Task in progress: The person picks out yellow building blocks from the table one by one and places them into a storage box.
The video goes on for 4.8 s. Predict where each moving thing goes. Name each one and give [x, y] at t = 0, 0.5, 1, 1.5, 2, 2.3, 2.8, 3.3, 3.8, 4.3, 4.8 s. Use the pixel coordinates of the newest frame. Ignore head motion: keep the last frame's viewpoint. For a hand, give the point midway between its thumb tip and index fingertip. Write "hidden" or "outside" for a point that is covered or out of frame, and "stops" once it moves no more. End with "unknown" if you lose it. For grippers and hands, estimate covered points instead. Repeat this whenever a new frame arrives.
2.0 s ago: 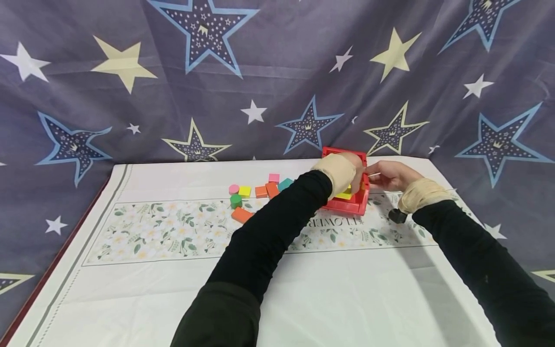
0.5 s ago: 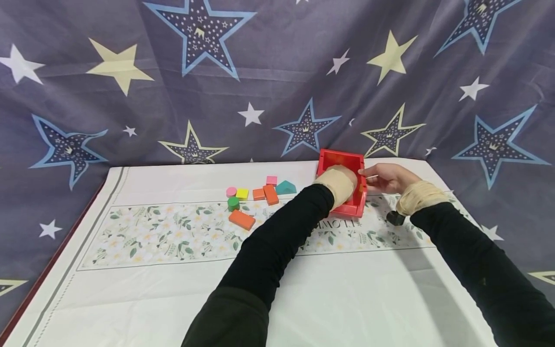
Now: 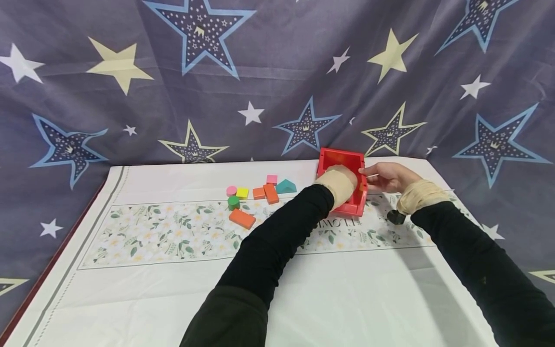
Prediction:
left hand: [338, 194] [337, 195] [337, 194] [339, 179] [326, 174] [315, 166] [286, 168] [264, 176] [251, 183] [243, 190] [239, 192]

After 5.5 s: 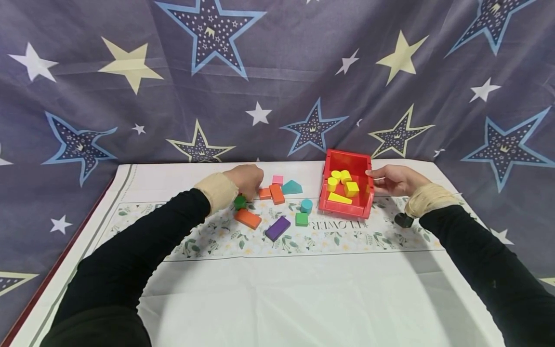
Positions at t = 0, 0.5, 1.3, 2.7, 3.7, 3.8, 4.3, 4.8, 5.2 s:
left hand: [246, 193] [245, 193] [246, 192] [257, 178] [308, 167] [316, 169] [340, 175] [348, 179] [346, 181]

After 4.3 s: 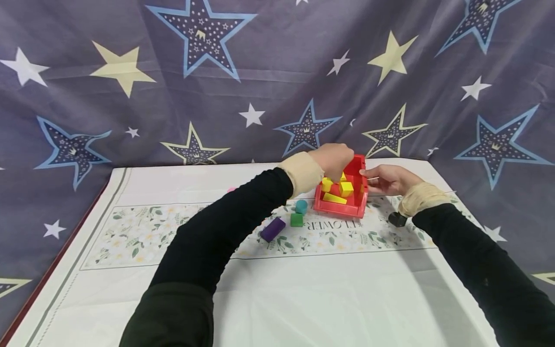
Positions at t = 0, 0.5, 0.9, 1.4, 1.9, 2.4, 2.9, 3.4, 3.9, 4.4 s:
left hand: [334, 175] [342, 179] [340, 181] [340, 179] [344, 180] [344, 182] [344, 184] stops

